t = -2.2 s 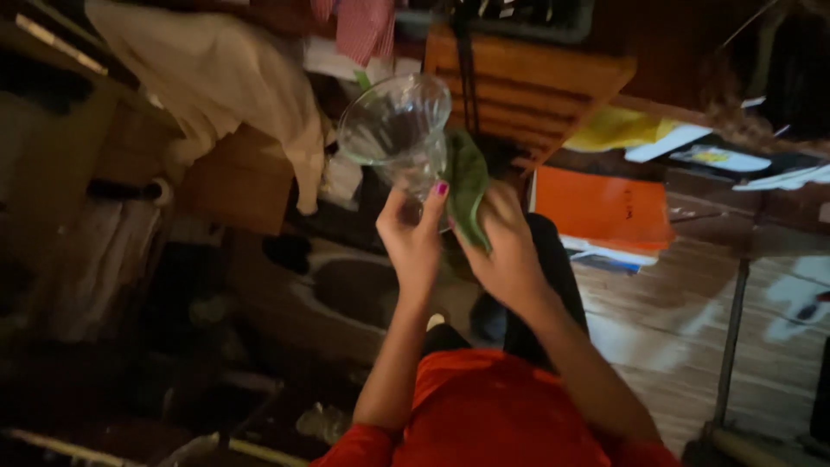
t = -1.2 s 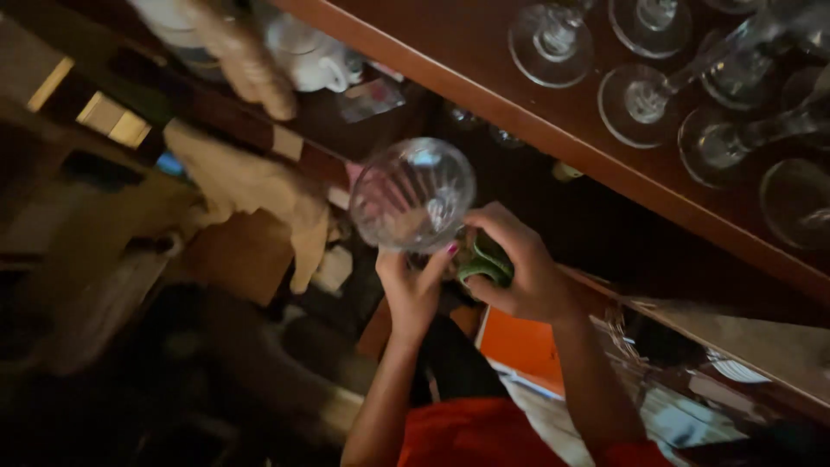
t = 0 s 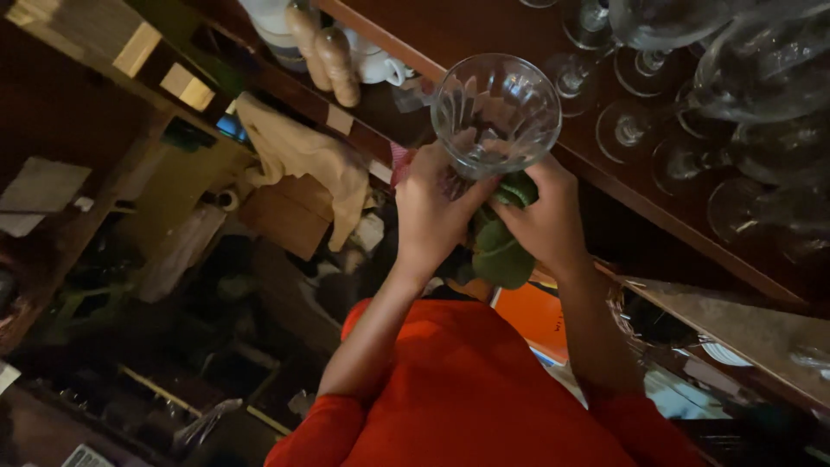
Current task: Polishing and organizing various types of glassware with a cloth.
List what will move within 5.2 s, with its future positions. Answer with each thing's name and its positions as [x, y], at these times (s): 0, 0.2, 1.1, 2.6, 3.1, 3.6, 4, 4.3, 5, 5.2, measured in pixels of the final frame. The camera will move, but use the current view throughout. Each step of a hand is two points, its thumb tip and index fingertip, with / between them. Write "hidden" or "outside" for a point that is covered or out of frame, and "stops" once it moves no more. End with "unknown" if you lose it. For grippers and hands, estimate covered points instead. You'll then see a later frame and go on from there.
fluted sundae glass: [493, 123] [495, 102] [535, 42] [551, 6] [517, 27] [517, 27] hidden hidden hidden hidden
green polishing cloth: [503, 236] [485, 210] [459, 144] [458, 133] [502, 158] [570, 244] [545, 240] [514, 261] [519, 371] [536, 391]
left hand: [491, 175]/[467, 131] [487, 154]/[467, 109] [501, 80]/[507, 28] [459, 97]/[486, 72] [502, 127]/[517, 121] [559, 236]/[564, 214] [540, 224]/[541, 218] [506, 256]/[505, 248] [524, 365]/[524, 358] [546, 380]/[548, 374]
right hand: [488, 190]/[492, 145] [485, 169]/[490, 121] [478, 121]/[513, 87] [472, 109]/[501, 59] [510, 157]/[529, 119] [578, 234]/[586, 215] [554, 244]/[565, 218] [529, 262]/[531, 249] [534, 373]/[540, 365] [555, 392]/[562, 388]

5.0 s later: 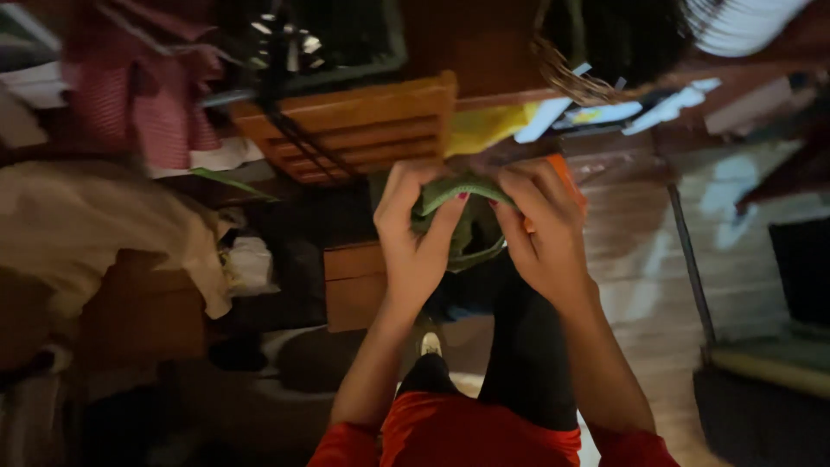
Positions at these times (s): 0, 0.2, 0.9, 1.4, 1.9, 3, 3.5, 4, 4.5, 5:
green polishing cloth: [467, 214] [531, 228] [738, 116] outside outside outside outside outside outside outside
left hand: [459, 190]/[447, 177] [529, 191]/[521, 176] [734, 107]/[718, 84] outside outside outside outside outside outside outside
right hand: [501, 200]/[494, 173] [567, 204]/[569, 181] [784, 105]/[780, 92] outside outside outside outside outside outside outside

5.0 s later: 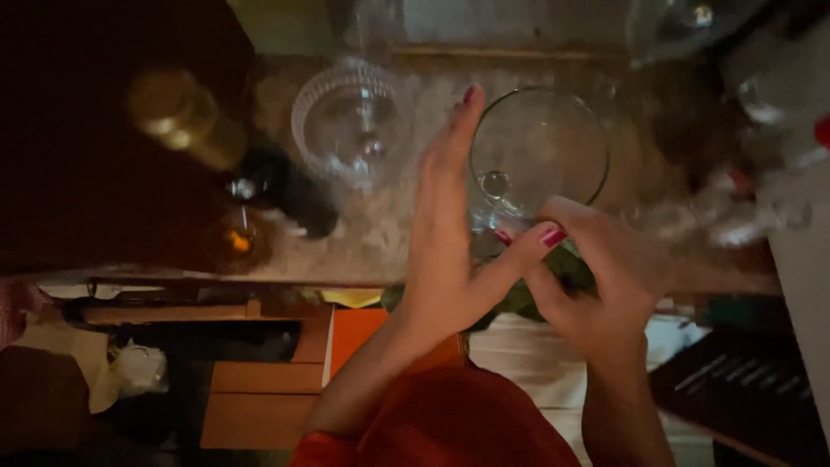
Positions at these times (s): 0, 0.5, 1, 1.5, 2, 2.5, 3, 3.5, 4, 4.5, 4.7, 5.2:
green polishing cloth: [538, 285] [509, 416] outside outside outside [220, 459] outside [201, 455] outside [206, 451] [167, 464] [159, 462]
smooth stemmed glass goblet: [534, 162] [490, 261] [478, 320] [446, 393] [353, 391] [279, 371] [270, 360] [263, 380] [239, 391] [245, 376] [221, 372] [226, 353]
left hand: [548, 226]/[474, 121] [492, 414]/[408, 266] outside/[416, 421] outside outside outside outside/[122, 444] outside outside/[87, 461] outside outside outside
right hand: [526, 233]/[547, 207] [476, 382]/[510, 353] [531, 464]/[563, 453] outside outside outside/[245, 432] outside/[201, 448] [221, 439]/[199, 409] outside [220, 446]/[213, 415] outside outside

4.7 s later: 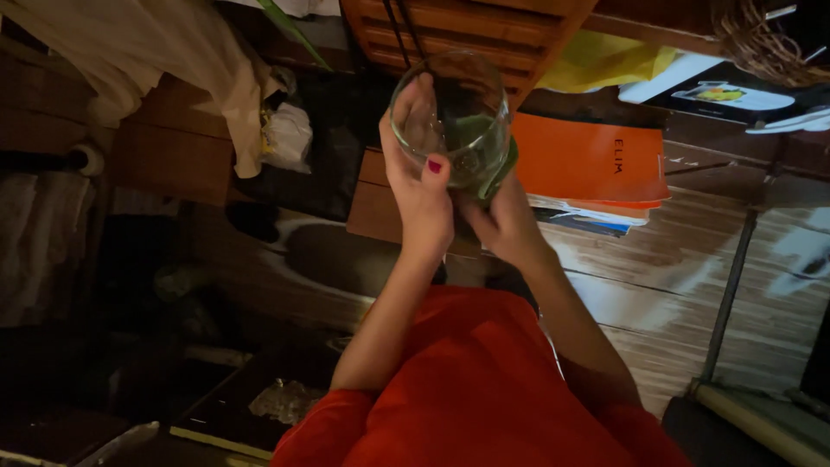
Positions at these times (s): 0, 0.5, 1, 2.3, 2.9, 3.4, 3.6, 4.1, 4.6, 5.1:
green polishing cloth: [485, 156] [473, 153] [512, 160] [512, 197] [501, 195] [492, 181] [472, 169] [471, 178] [491, 113] [478, 124]
smooth stemmed glass goblet: [450, 123] [467, 103] [483, 153] [470, 184] [473, 198] [453, 186] [454, 184] [437, 180] [440, 183] [440, 174]
left hand: [446, 155]/[412, 95] [518, 176]/[482, 117] [522, 212]/[448, 105] [491, 227]/[471, 169] [496, 230]/[480, 156] [485, 230]/[458, 126] [479, 216]/[457, 130] [460, 215]/[433, 128] [459, 223]/[450, 131] [468, 206]/[447, 126]
right hand: [467, 201]/[474, 149] [480, 202]/[483, 170] [518, 178]/[521, 150] [518, 218]/[508, 163] [497, 215]/[481, 178] [512, 194]/[522, 161] [472, 207]/[472, 186] [492, 187]/[507, 147] [486, 223]/[445, 189] [450, 180]/[471, 173]

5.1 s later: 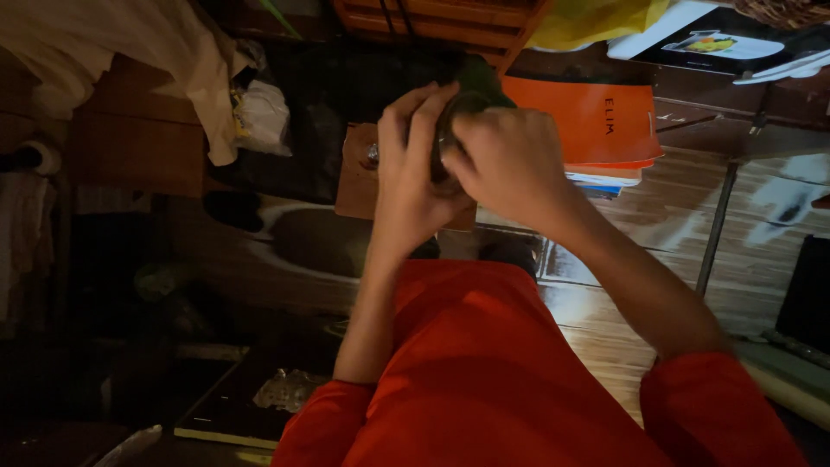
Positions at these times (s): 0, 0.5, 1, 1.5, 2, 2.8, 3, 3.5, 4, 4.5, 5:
green polishing cloth: [477, 88] [470, 109] [529, 104] [497, 152] [459, 159] [509, 237] [474, 180] [482, 157] [478, 185] [581, 204] [608, 297]
smooth stemmed glass goblet: [444, 145] [444, 142] [449, 149] [447, 143] [442, 152] [442, 159] [440, 156] [451, 155] [451, 161] [523, 210] [623, 205]
left hand: [473, 179]/[450, 91] [471, 182]/[458, 78] [477, 191]/[489, 99] [478, 179]/[462, 84] [462, 186]/[463, 95] [470, 189]/[468, 111] [468, 187]/[454, 99] [476, 186]/[457, 103] [473, 199]/[436, 113] [551, 255]/[500, 161] [676, 291]/[590, 185]
right hand: [451, 151]/[472, 143] [467, 174]/[446, 132] [487, 167]/[494, 153] [492, 158]/[494, 124] [472, 166]/[469, 138] [465, 185]/[466, 161] [465, 185]/[455, 148] [462, 193]/[491, 141] [494, 210]/[482, 159] [597, 217]/[595, 151] [583, 251]/[574, 220]

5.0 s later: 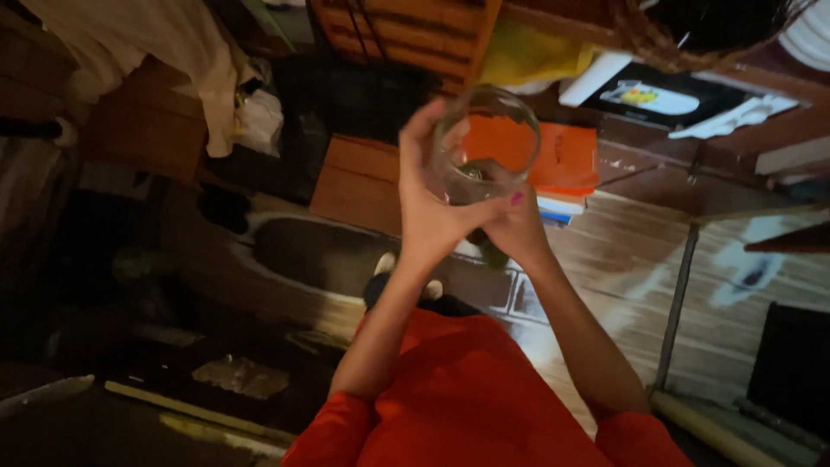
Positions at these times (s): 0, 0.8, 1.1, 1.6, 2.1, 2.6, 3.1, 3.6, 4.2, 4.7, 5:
green polishing cloth: [490, 244] [345, 45] [255, 16] outside outside hidden hidden hidden hidden hidden hidden
smooth stemmed glass goblet: [484, 147] [309, 2] outside outside outside hidden hidden hidden hidden hidden hidden
left hand: [507, 202]/[442, 112] [311, 54]/outside outside outside outside unknown
right hand: [470, 201]/[463, 173] [332, 59]/outside [242, 31]/outside outside outside unknown

